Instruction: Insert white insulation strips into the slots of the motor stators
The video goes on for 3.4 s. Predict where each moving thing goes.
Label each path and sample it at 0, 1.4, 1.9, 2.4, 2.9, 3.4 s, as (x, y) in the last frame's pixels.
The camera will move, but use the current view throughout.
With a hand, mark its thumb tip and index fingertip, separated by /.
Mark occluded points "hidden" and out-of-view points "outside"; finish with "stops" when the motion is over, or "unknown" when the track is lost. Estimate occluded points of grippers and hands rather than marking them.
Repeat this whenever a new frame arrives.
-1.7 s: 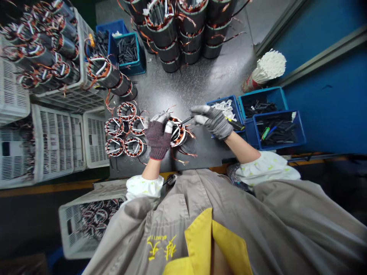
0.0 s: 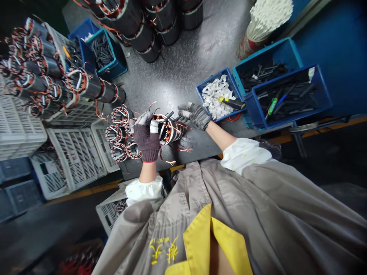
copper-wound motor stator: (163, 130) (162, 130) (166, 131) (154, 136) (152, 137) (159, 134)
left hand: (152, 123)/(152, 113) (155, 122)/(151, 119) (162, 119)/(157, 114) (165, 151)/(171, 140) (144, 150)/(145, 140) (160, 127)/(155, 123)
right hand: (176, 112)/(179, 109) (185, 117)/(187, 118) (132, 110)/(129, 105) (167, 134)/(168, 129) (158, 124)/(161, 125) (156, 121)/(162, 123)

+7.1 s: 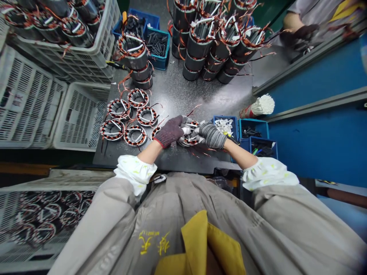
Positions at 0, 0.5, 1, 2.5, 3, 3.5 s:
left hand: (188, 133)/(190, 126) (182, 125)/(179, 120) (183, 131)/(178, 121) (180, 130)/(177, 123) (192, 125)/(193, 122) (196, 146)/(193, 139)
right hand: (195, 139)/(194, 138) (189, 142)/(192, 138) (194, 131)/(193, 136) (205, 103)/(205, 114) unknown

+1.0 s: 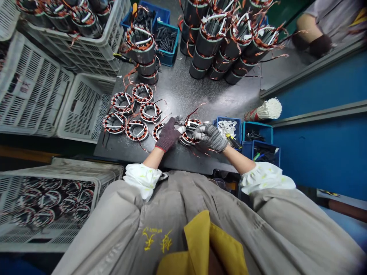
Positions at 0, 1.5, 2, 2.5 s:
left hand: (185, 128)/(181, 118) (182, 128)/(180, 120) (195, 124)/(196, 121) (197, 145)/(194, 137)
right hand: (196, 129)/(194, 134) (209, 101)/(209, 113) unknown

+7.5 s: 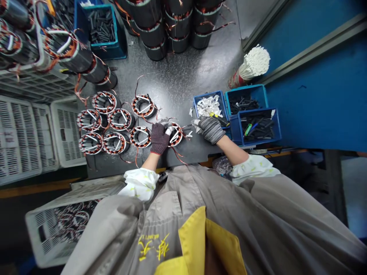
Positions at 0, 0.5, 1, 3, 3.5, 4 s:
copper-wound motor stator: (173, 134) (173, 135) (170, 134) (164, 104) stops
left hand: (169, 128)/(169, 125) (169, 128)/(169, 125) (179, 146)/(176, 136) (164, 149)/(163, 145) (168, 140)/(167, 140) (170, 145)/(169, 147)
right hand: (194, 126)/(191, 125) (165, 105)/(165, 107) unknown

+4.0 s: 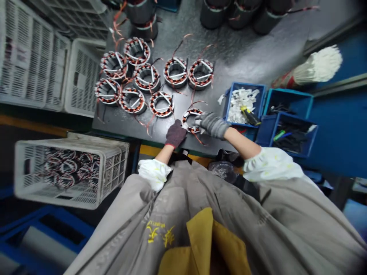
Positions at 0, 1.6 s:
left hand: (186, 124)/(183, 126) (183, 124)/(182, 116)
right hand: (200, 129)/(195, 125) (192, 129)/(196, 130)

